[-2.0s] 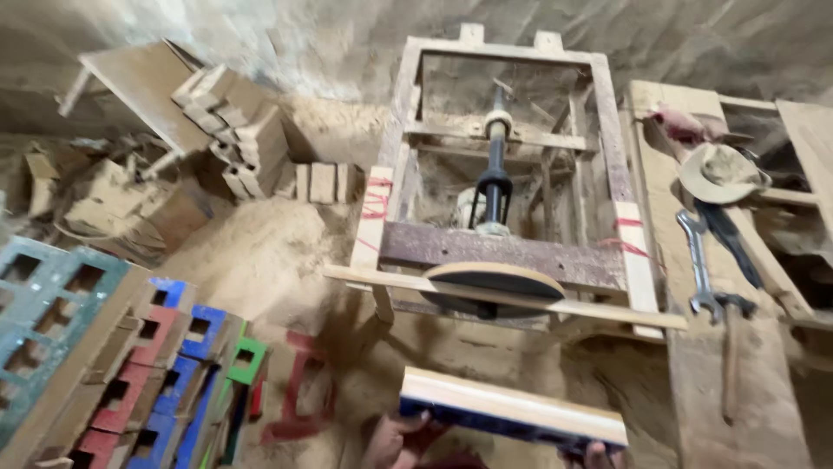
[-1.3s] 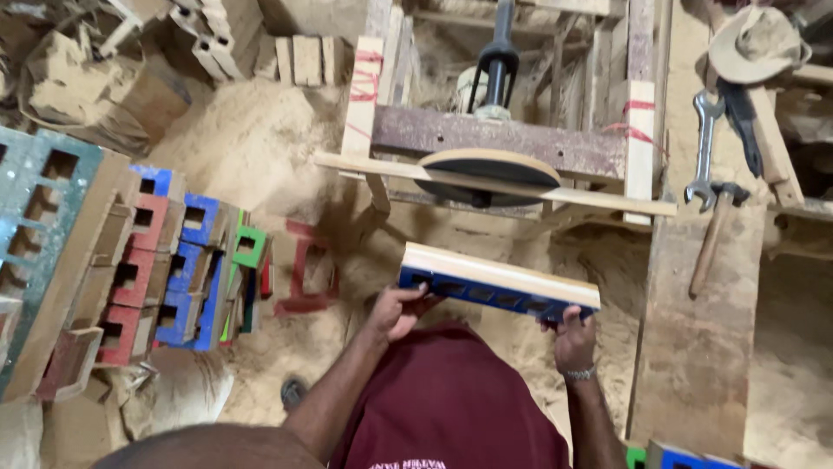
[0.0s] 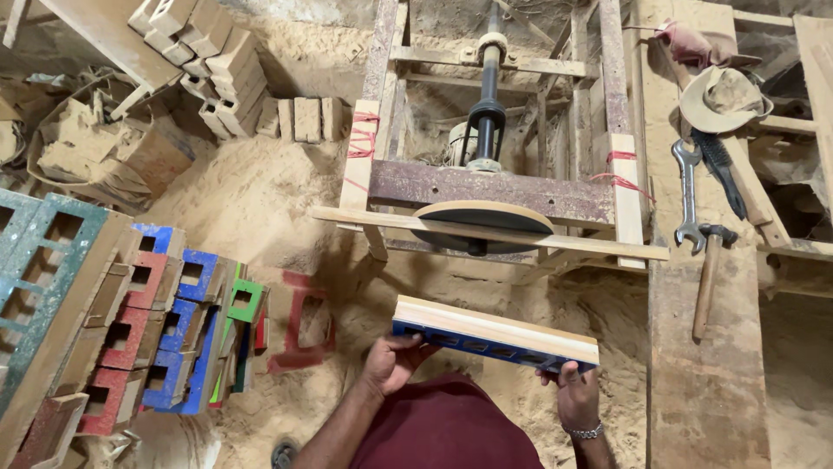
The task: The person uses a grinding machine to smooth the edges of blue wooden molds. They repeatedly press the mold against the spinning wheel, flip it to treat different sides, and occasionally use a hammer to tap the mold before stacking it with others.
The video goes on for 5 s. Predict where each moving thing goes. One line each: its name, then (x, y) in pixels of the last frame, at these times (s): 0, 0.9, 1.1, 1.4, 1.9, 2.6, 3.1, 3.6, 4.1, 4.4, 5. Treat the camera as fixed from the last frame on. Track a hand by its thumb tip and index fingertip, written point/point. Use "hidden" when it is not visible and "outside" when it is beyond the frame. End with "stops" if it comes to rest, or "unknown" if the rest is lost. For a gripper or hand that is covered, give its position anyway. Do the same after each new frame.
blue wooden mold with six square holes: (495, 339) (523, 351) (532, 359) (532, 371) (534, 376) (519, 402) (503, 394) (461, 325) (418, 229) (413, 227) (448, 229)
left hand: (417, 335)/(427, 323) (418, 372)/(409, 336) (384, 394)/(361, 371) outside outside outside outside/(361, 448) (377, 318)/(374, 313) (344, 217)/(353, 226) (342, 215)/(356, 227) (377, 216)/(386, 225)
right hand: (574, 361)/(557, 352) (554, 347)/(555, 323) (559, 357)/(561, 333) (554, 377)/(556, 351) (568, 390)/(570, 360) (549, 415)/(560, 380) (534, 411)/(545, 385) (540, 331)/(528, 325) (498, 239)/(481, 257) (493, 237)/(477, 254) (533, 240)/(514, 261)

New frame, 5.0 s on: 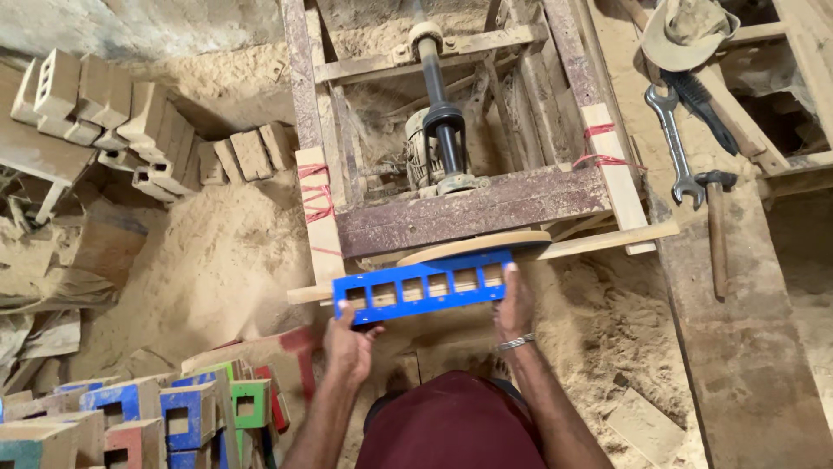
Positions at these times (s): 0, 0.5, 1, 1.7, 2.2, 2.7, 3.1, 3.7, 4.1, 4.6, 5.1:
blue wooden mold with six square holes: (424, 287) (523, 270) (574, 260) (523, 388) (493, 368) (527, 357) (560, 347) (489, 370) (495, 356) (544, 329) (508, 405)
left hand: (344, 302)/(357, 304) (450, 290)/(449, 293) (501, 269)/(497, 279) (502, 375)/(505, 351) (466, 327)/(478, 330) (505, 318)/(511, 322) (538, 306)/(541, 308) (465, 329)/(475, 332) (474, 317)/(480, 323) (523, 293)/(524, 299) (473, 401)/(467, 376)
right hand: (518, 267)/(505, 294) (615, 247)/(596, 268) (671, 235)/(647, 256) (528, 364)/(540, 332) (496, 314)/(484, 326) (535, 304)/(521, 305) (567, 295)/(549, 301) (495, 316)/(484, 324) (504, 307)/(494, 309) (554, 282)/(541, 290) (549, 406)/(558, 357)

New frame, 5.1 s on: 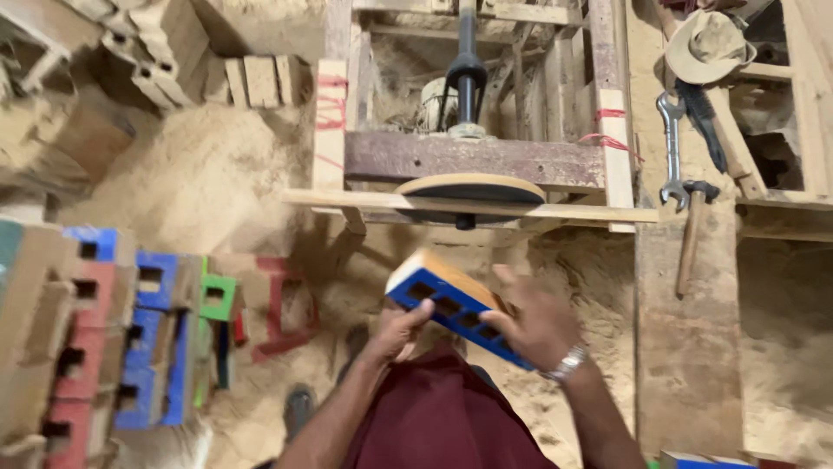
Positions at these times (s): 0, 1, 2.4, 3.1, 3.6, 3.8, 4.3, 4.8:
blue wooden mold with six square holes: (458, 310) (395, 215) (504, 213) (536, 217) (561, 225) (526, 270) (418, 224) (427, 199)
left hand: (428, 301)/(427, 283) (348, 220)/(348, 215) (457, 222)/(453, 215) (500, 223)/(478, 223) (513, 234)/(506, 228) (457, 283)/(460, 269) (373, 238)/(375, 230) (383, 206)/(383, 198)
right hand: (495, 312)/(515, 277) (476, 214)/(458, 234) (587, 215)/(561, 229) (622, 215)/(598, 232) (650, 233)/(619, 240) (635, 291)/(598, 275) (502, 223)/(485, 240) (510, 202)/(491, 216)

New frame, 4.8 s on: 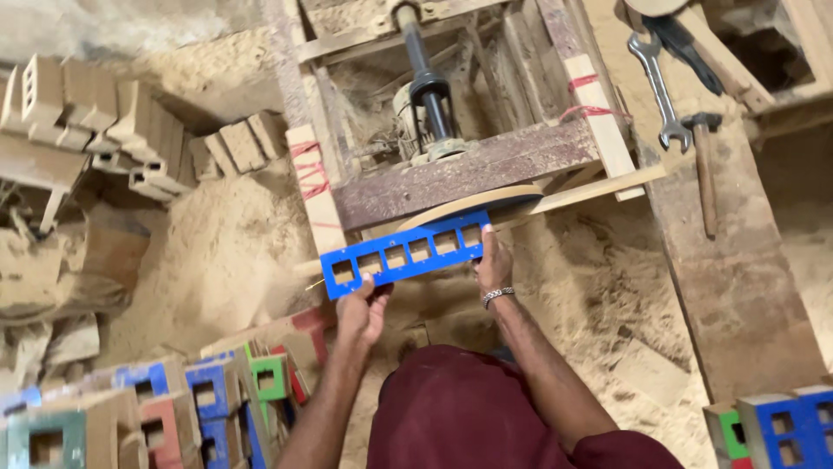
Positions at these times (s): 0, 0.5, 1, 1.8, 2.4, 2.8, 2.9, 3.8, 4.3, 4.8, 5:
blue wooden mold with six square holes: (407, 254) (469, 234) (548, 207) (561, 335) (481, 338) (470, 320) (471, 313) (551, 293) (533, 339) (474, 321) (477, 315)
left hand: (367, 276)/(366, 267) (437, 259)/(430, 250) (511, 233)/(504, 225) (507, 371)/(467, 318) (460, 303)/(471, 301) (448, 285)/(458, 285) (450, 281)/(459, 281) (528, 259)/(531, 261) (521, 352)/(512, 319) (452, 288)/(463, 293) (454, 282)/(463, 287)
right hand: (491, 228)/(478, 246) (554, 204)/(537, 220) (641, 172)/(617, 197) (576, 369)/(591, 309) (488, 296)/(468, 298) (471, 274)/(467, 288) (472, 268)/(471, 281) (553, 247)/(543, 254) (550, 337)/(545, 315) (474, 274)/(471, 289) (476, 269)/(474, 282)

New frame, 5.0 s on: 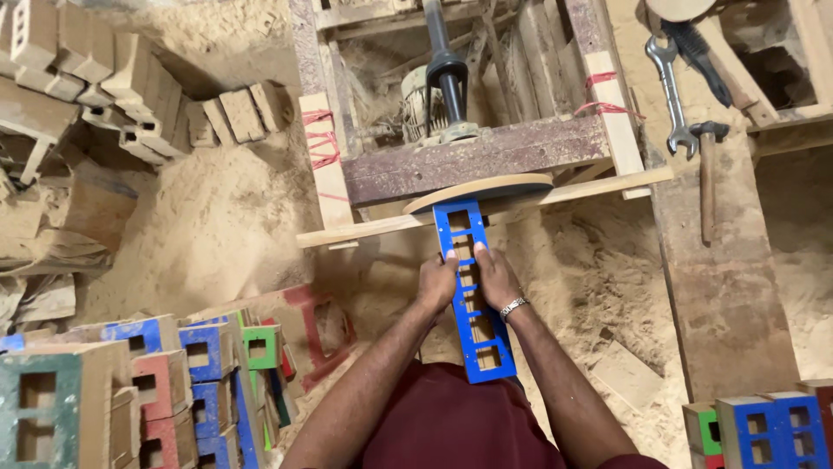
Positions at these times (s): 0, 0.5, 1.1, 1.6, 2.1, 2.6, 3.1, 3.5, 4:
blue wooden mold with six square holes: (474, 290) (501, 281) (551, 274) (547, 310) (476, 315) (447, 245) (430, 225) (439, 216) (472, 212)
left hand: (455, 255)/(462, 263) (485, 248)/(487, 255) (534, 243)/(535, 255) (487, 326)/(479, 311) (403, 358)/(416, 332) (387, 260)/(398, 254) (375, 231)/(381, 242) (385, 226)/(390, 239) (418, 227)/(426, 237)
right hand: (479, 244)/(474, 258) (510, 240)/(505, 253) (560, 237)/(550, 250) (521, 328)/(524, 306) (549, 357)/(557, 341) (535, 228)/(512, 227) (510, 207)/(499, 216) (522, 200)/(509, 210) (561, 198)/(541, 205)

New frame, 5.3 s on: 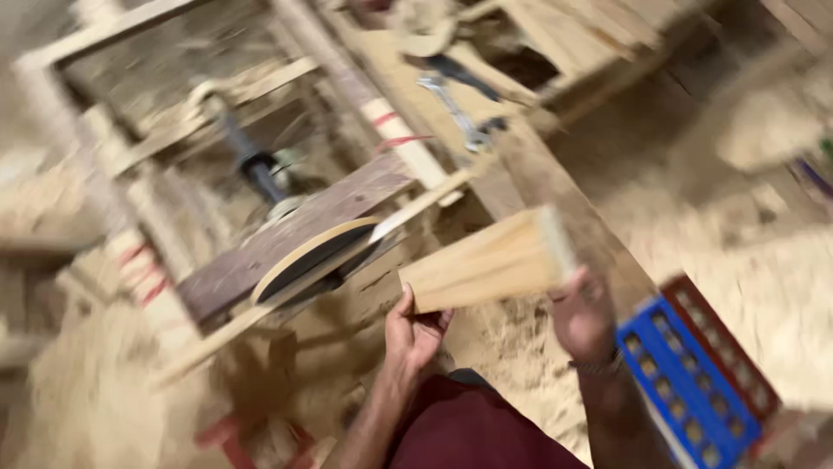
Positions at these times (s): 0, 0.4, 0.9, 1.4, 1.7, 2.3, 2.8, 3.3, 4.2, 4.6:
blue wooden mold with six square holes: (484, 261) (534, 338) (617, 385) (730, 456) (728, 453) (783, 454) (783, 454) (783, 454) hidden hidden
blue wooden mold with six square holes: hidden hidden outside outside outside outside outside (606, 327) (405, 396) (316, 359)
left hand: (399, 282)/(426, 276) (482, 291)/(505, 292) (525, 322)/(521, 315) (462, 350)/(456, 356) (451, 355)/(447, 357) (387, 372)/(380, 376) (419, 376)/(401, 389) (532, 434)/(522, 366) outside/(333, 438) (252, 406)/(265, 407)
right hand: (577, 262)/(547, 248) (628, 421)/(612, 362) outside/(627, 458) outside outside (750, 457)/outside outside (524, 413)/(575, 388) (480, 337)/(472, 356) (392, 318)/(389, 336)

